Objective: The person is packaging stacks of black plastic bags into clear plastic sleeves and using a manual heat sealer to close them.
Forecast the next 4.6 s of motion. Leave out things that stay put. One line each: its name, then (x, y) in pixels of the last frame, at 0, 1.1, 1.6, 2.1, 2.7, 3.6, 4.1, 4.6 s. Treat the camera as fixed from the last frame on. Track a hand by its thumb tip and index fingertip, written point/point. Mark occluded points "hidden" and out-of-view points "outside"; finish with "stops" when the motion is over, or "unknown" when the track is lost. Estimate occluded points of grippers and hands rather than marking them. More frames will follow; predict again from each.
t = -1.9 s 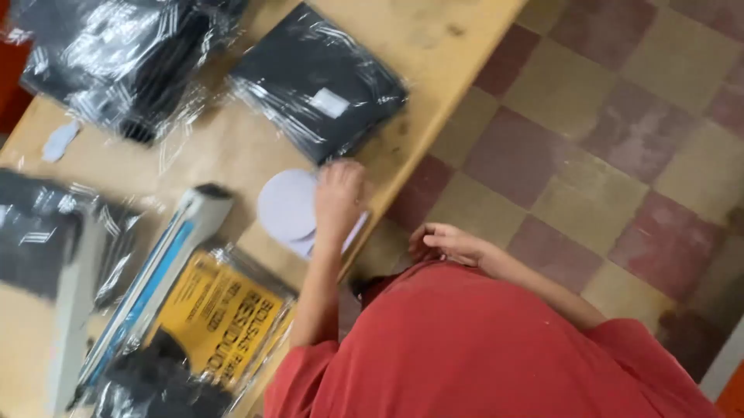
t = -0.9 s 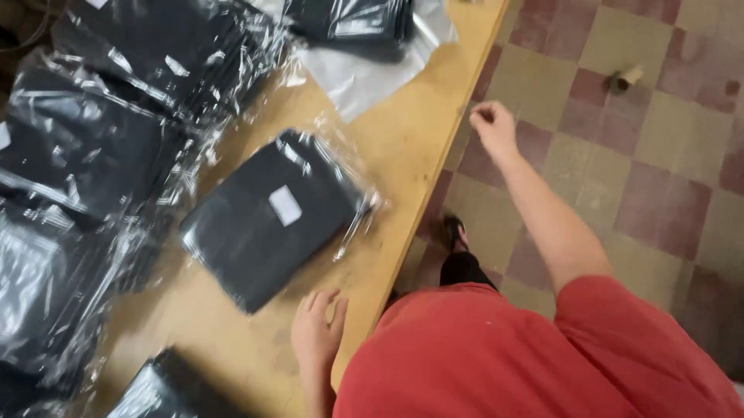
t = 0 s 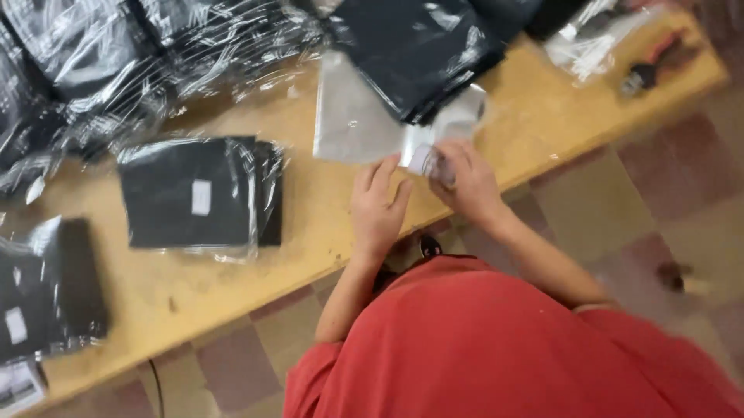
small stack of white labels: (435, 164) (353, 246) hidden hidden hidden hidden hidden hidden
single white paper label: hidden hidden (323, 278) (239, 395) outside outside outside outside
left hand: (407, 176)/(396, 157) (328, 262)/(329, 261) (308, 285)/(311, 282) (226, 400)/(237, 404) outside outside outside outside
right hand: (431, 176)/(434, 145) (361, 241)/(343, 228) unknown

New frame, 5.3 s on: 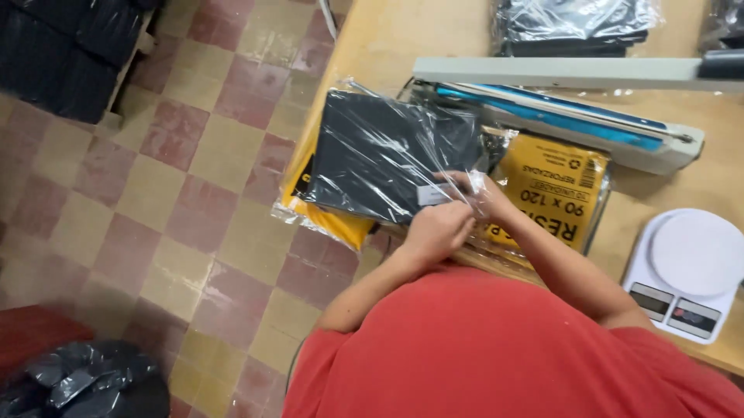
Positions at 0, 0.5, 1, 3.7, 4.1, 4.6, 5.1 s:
clear sleeve of folded black bags: (393, 157) (403, 169) (405, 164) (423, 173) (480, 179) (514, 212) (474, 217)
single white paper label: (435, 194) (379, 148) (374, 146) hidden hidden hidden (459, 263)
left hand: (473, 219)/(467, 220) (418, 183)/(413, 165) (430, 171)/(425, 129) (450, 125)/(429, 92) (405, 192)/(384, 162) (461, 175)/(436, 162) (464, 126)/(457, 118)
right hand: (446, 190)/(437, 179) (400, 166)/(391, 138) (437, 190)/(432, 164) (467, 266)/(444, 274) (514, 226)/(527, 201) (583, 202)/(586, 186) (536, 171)/(544, 173)

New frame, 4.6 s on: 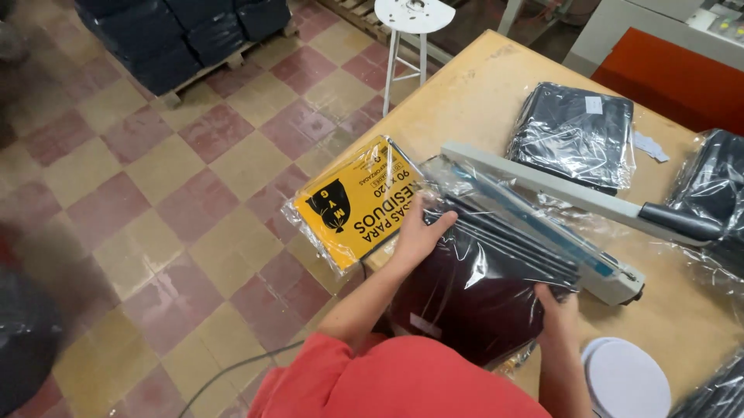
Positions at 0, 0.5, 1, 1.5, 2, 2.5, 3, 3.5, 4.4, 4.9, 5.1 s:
clear sleeve of folded black bags: (482, 284) (461, 279) (459, 277) (462, 275) (462, 276) (486, 276) (477, 277) (477, 277) (480, 276) (487, 272) (478, 275)
single white paper label: hidden (423, 309) (422, 310) (424, 310) (425, 312) (445, 299) (438, 301) (442, 301) stops
left hand: (455, 212)/(438, 203) (465, 201)/(461, 195) (453, 156)/(449, 162) (436, 176)/(435, 178) (431, 185)/(433, 188) (469, 163)/(467, 171) (459, 175)/(461, 175) (448, 172)/(447, 170) (458, 187)/(465, 172) (464, 176)/(468, 179) (457, 170)/(460, 171)
right hand: (539, 283)/(544, 274) (510, 255)/(516, 264) (557, 234)/(555, 235) (568, 229)/(565, 231) (562, 240)/(558, 243) (620, 255)/(618, 262) (588, 247)/(584, 248) (593, 235)/(593, 241) (603, 244)/(602, 251) (601, 239)/(601, 244) (594, 233)/(593, 245)

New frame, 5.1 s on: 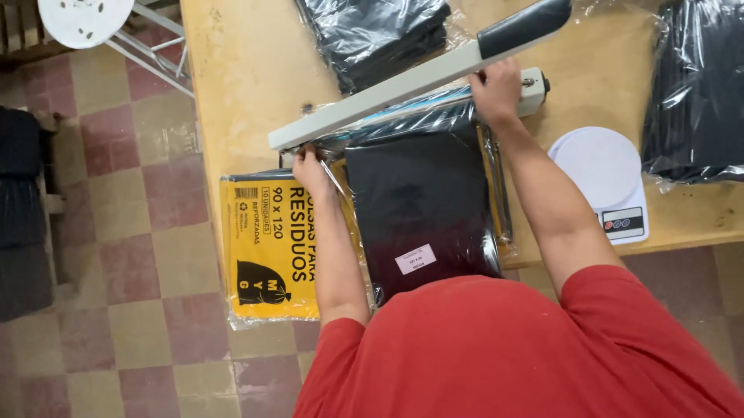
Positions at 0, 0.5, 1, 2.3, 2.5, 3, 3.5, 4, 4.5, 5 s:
manual heat sealer with lever arm: (409, 95) (409, 95) (409, 96) (443, 112) (423, 112) (400, 114) (408, 114) stops
right hand: (470, 70)/(479, 81) (466, 69)/(476, 78) (409, 45)/(437, 41) (423, 100)/(449, 78) (418, 99)/(441, 77) (425, 94)/(436, 64) (436, 83)/(441, 61) stops

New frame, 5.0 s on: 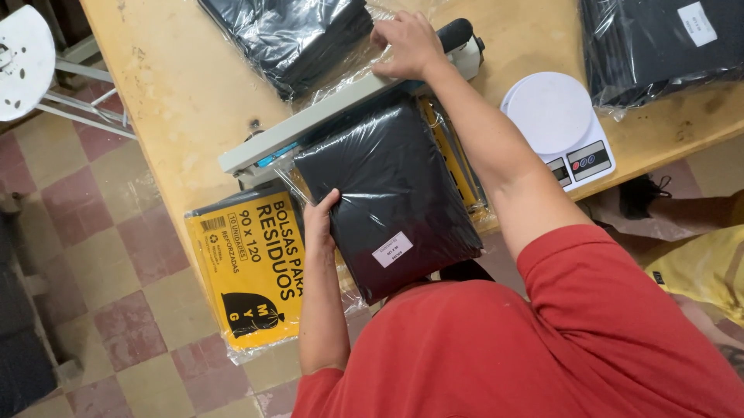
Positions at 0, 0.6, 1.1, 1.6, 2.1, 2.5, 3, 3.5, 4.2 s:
clear sleeve of folded black bags: (386, 197) (385, 198) (373, 216) (329, 237) (275, 261) (430, 233) outside outside outside
manual heat sealer with lever arm: (351, 101) (348, 103) (344, 97) (333, 83) stops
single white paper label: (393, 248) (393, 247) (409, 272) (364, 289) (317, 309) (397, 200) outside outside outside
left hand: (337, 190)/(332, 184) (336, 192)/(330, 186) (328, 251)/(314, 242) unknown
right hand: (374, 67)/(376, 48) (373, 65)/(376, 47) (373, 60)/(379, 43) (449, 209)/(443, 177) (440, 276)/(442, 235) (460, 277)/(453, 262) (635, 25)/(649, 18) (647, 111)/(655, 81) outside

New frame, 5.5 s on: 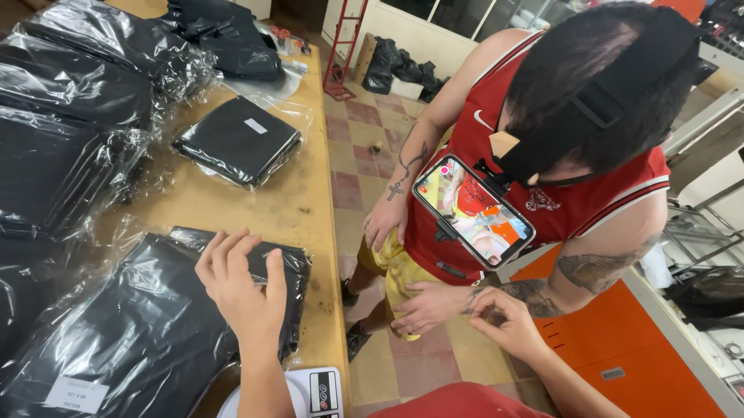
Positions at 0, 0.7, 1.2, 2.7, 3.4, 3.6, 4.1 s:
clear sleeve of folded black bags: (128, 331) (128, 331) (128, 331) (157, 322) (204, 250) (244, 214) (257, 187)
single white paper label: (77, 395) (77, 395) (77, 395) (115, 361) (178, 234) (226, 182) (243, 152)
left hand: (273, 250)/(260, 241) (338, 264)/(327, 254) (410, 274)/(394, 263) outside (129, 269)/(73, 298) (181, 203)/(138, 213) (213, 180)/(178, 178)
right hand: (469, 318)/(476, 316) (616, 269)/(619, 271) (675, 257)/(677, 253) (214, 270)/(230, 258) (279, 238)/(276, 218) (302, 228)/(300, 215) (294, 198)/(301, 196)

